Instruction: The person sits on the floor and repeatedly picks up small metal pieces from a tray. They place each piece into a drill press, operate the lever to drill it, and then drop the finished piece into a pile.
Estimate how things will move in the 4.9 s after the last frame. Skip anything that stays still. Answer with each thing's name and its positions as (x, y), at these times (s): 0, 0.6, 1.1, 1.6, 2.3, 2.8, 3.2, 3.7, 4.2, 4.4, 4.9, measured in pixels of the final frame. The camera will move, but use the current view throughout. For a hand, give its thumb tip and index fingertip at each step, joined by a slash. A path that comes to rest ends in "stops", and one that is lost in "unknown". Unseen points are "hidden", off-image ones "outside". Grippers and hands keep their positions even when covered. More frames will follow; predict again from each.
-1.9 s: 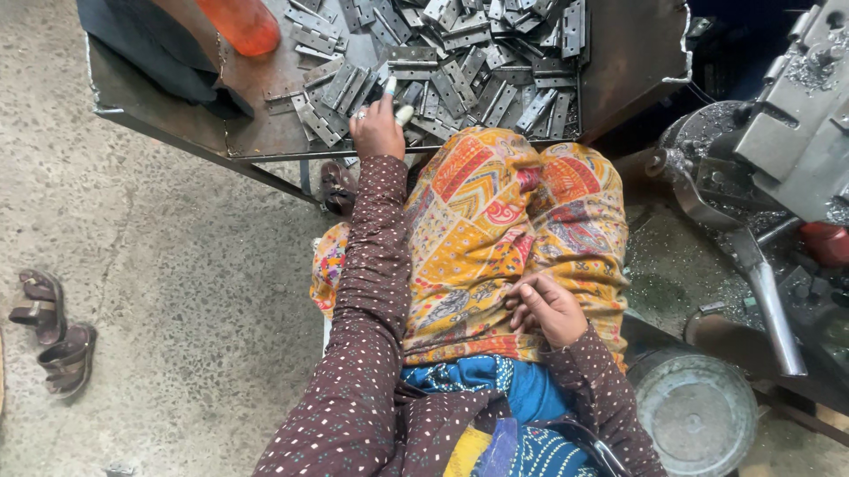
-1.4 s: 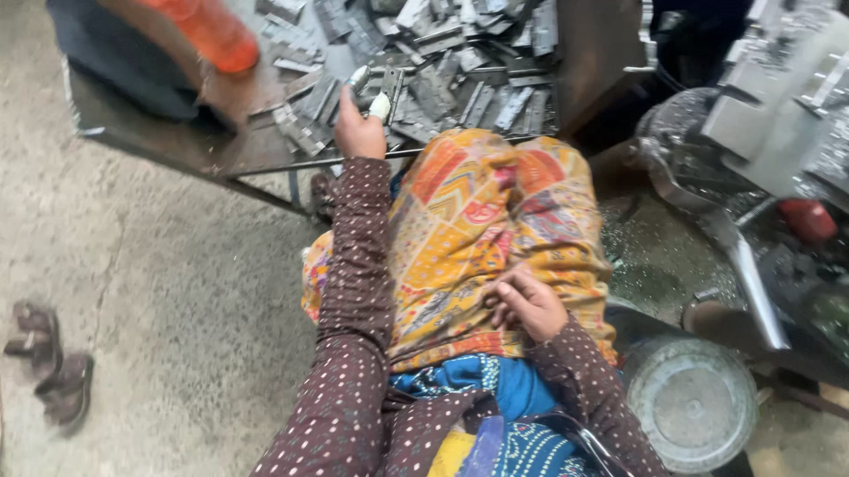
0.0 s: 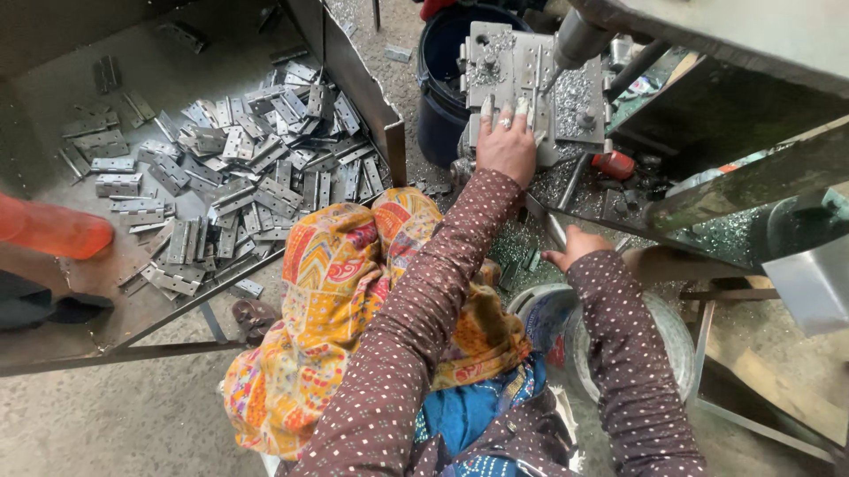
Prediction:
drill press lever handle: (556, 232) (548, 244) (549, 248) (552, 245) (543, 248) (538, 253) (558, 226) (556, 233) (553, 232) (553, 238) (547, 247)
steel hinge: (533, 69) (534, 70) (535, 68) (537, 51) hidden hidden hidden hidden hidden hidden hidden
steel hinge: (533, 113) (533, 111) (535, 109) (536, 92) (529, 75) (530, 73) (521, 151) (505, 118) (528, 119) (531, 104) (532, 102)
left hand: (526, 140)/(524, 135) (526, 141)/(525, 132) (527, 138)/(522, 133) (529, 120)/(523, 115) (527, 114)/(519, 120) (523, 114)/(518, 115) (525, 173)/(526, 154) (516, 134)/(517, 109) (527, 144)/(522, 135) (530, 126)/(526, 121) (526, 131)/(522, 127)
right hand: (543, 260)/(574, 248) (537, 261)/(558, 245) (537, 263)/(562, 252) (542, 263)/(565, 262) (527, 269)/(555, 266) (525, 270)/(543, 266) (553, 232)/(580, 217) (547, 237)/(570, 222) (540, 253)/(570, 246) (542, 260)/(566, 248) (536, 269)/(555, 264)

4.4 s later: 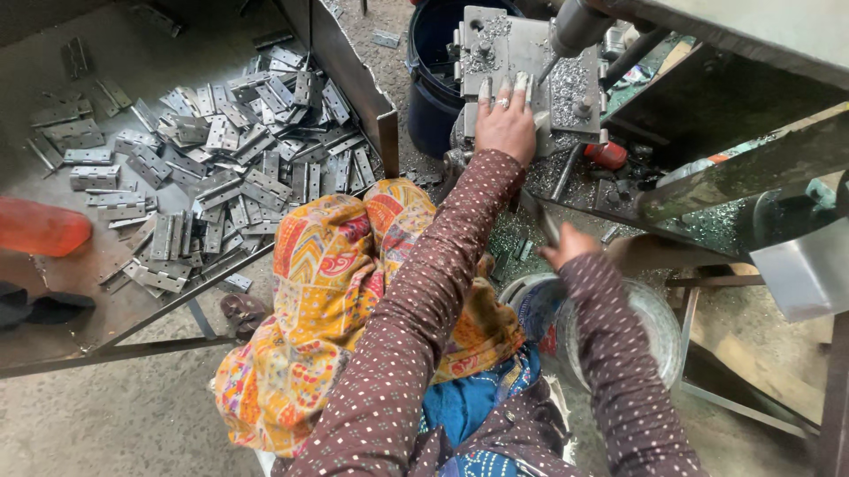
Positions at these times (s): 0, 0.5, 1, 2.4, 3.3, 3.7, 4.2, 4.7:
drill press lever handle: (550, 229) (544, 238) (543, 234) (520, 238) (523, 230) (505, 245) (571, 244) (571, 244)
steel hinge: (528, 93) (529, 91) (528, 73) (529, 57) stops
steel hinge: hidden hidden hidden (214, 199) (219, 195) (367, 165) (516, 202) (514, 185)
left hand: (527, 116)/(523, 110) (524, 121)/(518, 117) (527, 100)/(519, 100) (208, 205)/(206, 195) (218, 210)/(203, 195) (358, 190)/(355, 162) (502, 231)/(493, 196) (483, 208)/(481, 178)
right hand: (540, 251)/(564, 239) (534, 261)/(553, 255) (538, 254)/(559, 248) (537, 244)/(564, 239) (536, 239)/(564, 231) (516, 229)/(539, 206) (520, 214)/(536, 209) (511, 184)/(536, 184)

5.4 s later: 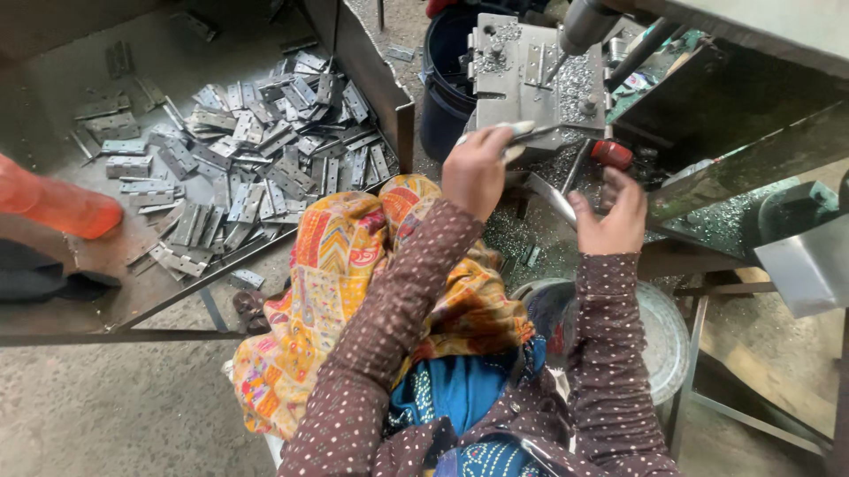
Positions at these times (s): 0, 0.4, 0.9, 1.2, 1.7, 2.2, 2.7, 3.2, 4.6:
drill press lever handle: (564, 205) (566, 194) (551, 206) (544, 224) (547, 220) (545, 221) (557, 193) (561, 195) (544, 218)
steel hinge: (540, 66) (540, 66) (531, 50) (530, 52) (534, 41) (534, 31) hidden hidden hidden
steel hinge: (537, 133) (531, 120) (531, 97) (531, 98) (535, 85) (533, 73) (542, 138) (494, 105) (533, 78)
left hand: (504, 150)/(510, 132) (530, 147)/(528, 130) (526, 120)/(525, 115) (527, 116)/(524, 110) (527, 106)/(524, 103) (531, 98)/(526, 99) (529, 142)/(532, 120) (498, 130)/(484, 123) (524, 107)/(523, 101)
right hand: (568, 193)/(607, 171) (552, 237)/(577, 233) (537, 245)/(562, 250) (535, 249)/(556, 252) (538, 248)/(560, 250) (535, 245)/(557, 252) (561, 211)/(591, 187) (556, 214)/(580, 197) (537, 245)/(561, 241)

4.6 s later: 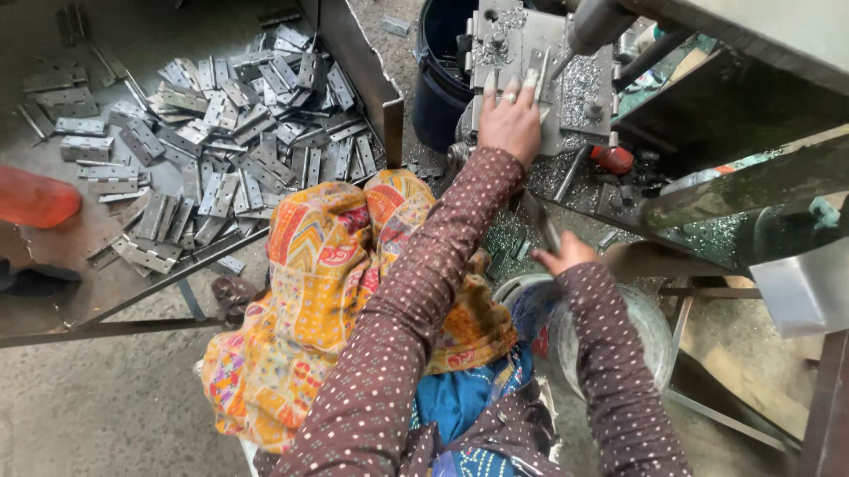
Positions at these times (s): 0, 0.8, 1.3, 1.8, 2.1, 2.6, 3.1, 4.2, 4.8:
drill press lever handle: (549, 236) (551, 228) (555, 227) (548, 221) (559, 227) (564, 228) (562, 224) stops
steel hinge: (541, 73) (544, 56) (544, 56) (544, 56) (544, 56) (544, 56) (544, 56) (548, 22) hidden
steel hinge: hidden hidden (206, 203) (202, 208) (255, 174) (559, 106) (550, 101) (550, 68) (554, 115)
left hand: (533, 109)/(532, 102) (273, 134)/(266, 124) (213, 215)/(191, 205) (221, 221)/(199, 215) (251, 187)/(223, 168) (561, 142)/(566, 120) (544, 129)/(538, 125) (541, 104)/(536, 105) (544, 158)/(545, 137)
right hand: (535, 250)/(560, 247) (536, 244)/(564, 238) (541, 243)/(565, 240) (535, 237)/(560, 231) (544, 241)/(569, 231) (549, 240)/(577, 238) (545, 242)/(577, 232) (543, 250)/(568, 247) (562, 226)/(591, 210)

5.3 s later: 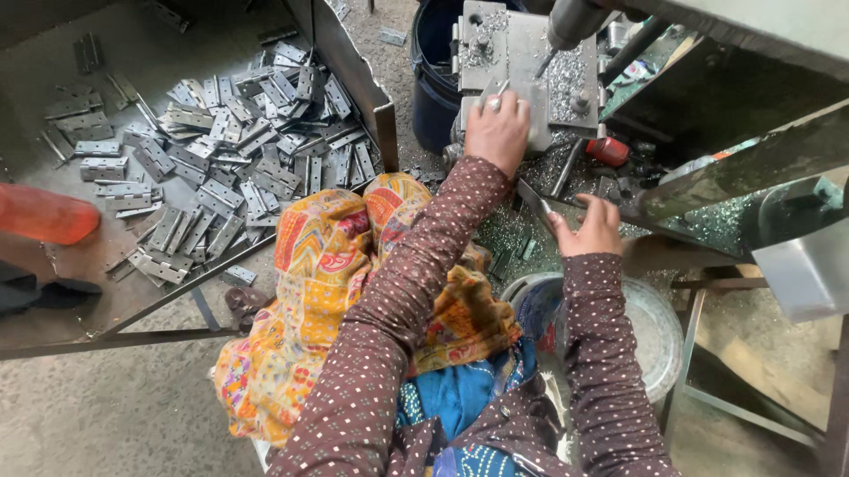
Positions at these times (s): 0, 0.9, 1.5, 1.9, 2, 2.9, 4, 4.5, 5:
drill press lever handle: (549, 213) (545, 236) (544, 236) (533, 243) (538, 241) (540, 241) (549, 224) (545, 219) (556, 222)
steel hinge: (497, 95) (533, 90) (530, 89) (522, 89) (523, 86) (527, 68) hidden hidden (529, 54)
steel hinge: hidden hidden hidden hidden hidden hidden (169, 261) (168, 242) (397, 95)
left hand: (521, 107)/(522, 90) (530, 118)/(526, 106) (525, 122)/(520, 116) (522, 116)/(518, 107) (522, 118)/(518, 108) (524, 101)/(519, 100) (245, 177)/(230, 177) (172, 262)/(155, 246) (386, 117)/(389, 90)
right hand: (553, 219)/(583, 200) (528, 253)/(555, 246) (528, 253)/(553, 249) (522, 255)/(543, 251) (525, 257)/(544, 253) (528, 251)/(551, 251) (538, 245)/(565, 247) (534, 240)/(561, 242) (542, 236)/(569, 234)

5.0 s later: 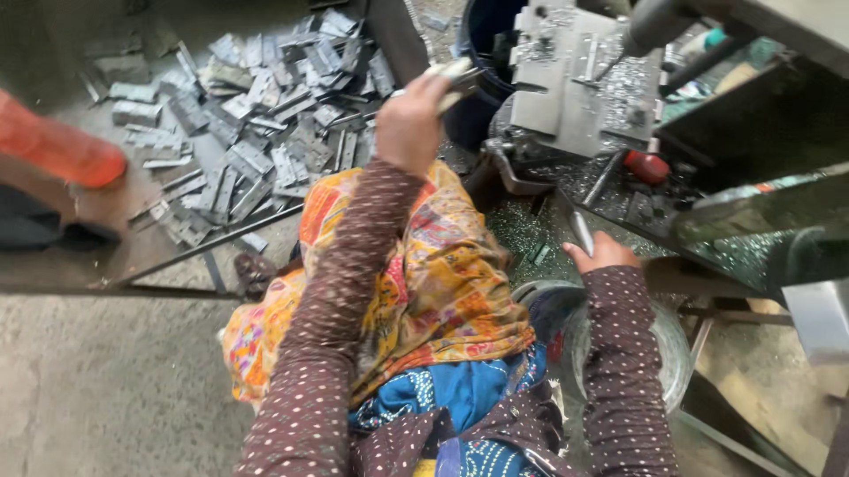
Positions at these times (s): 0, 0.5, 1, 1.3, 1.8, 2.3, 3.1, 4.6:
drill press lever handle: (582, 235) (580, 232) (572, 246) (583, 230) (585, 238) (567, 249) (578, 231) (554, 255)
steel hinge: (590, 57) (590, 57) (595, 45) (597, 49) (608, 51) (604, 24) hidden hidden
steel hinge: (458, 80) (580, 123) (586, 93) (587, 96) (589, 99) (591, 72) (584, 93) (579, 103)
left hand: (439, 100)/(448, 74) (567, 152)/(564, 136) (573, 125)/(570, 121) (571, 126)/(568, 120) (569, 121)/(567, 116) (578, 107)/(573, 102) (580, 136)/(568, 135) (571, 130)/(569, 121)
right hand: (567, 247)/(593, 249) (562, 248)/(592, 250) (558, 252)/(582, 254) (566, 249)/(590, 249) (569, 255)/(592, 259) (553, 258)/(575, 261) (576, 243)/(595, 242) (540, 268)/(562, 264)

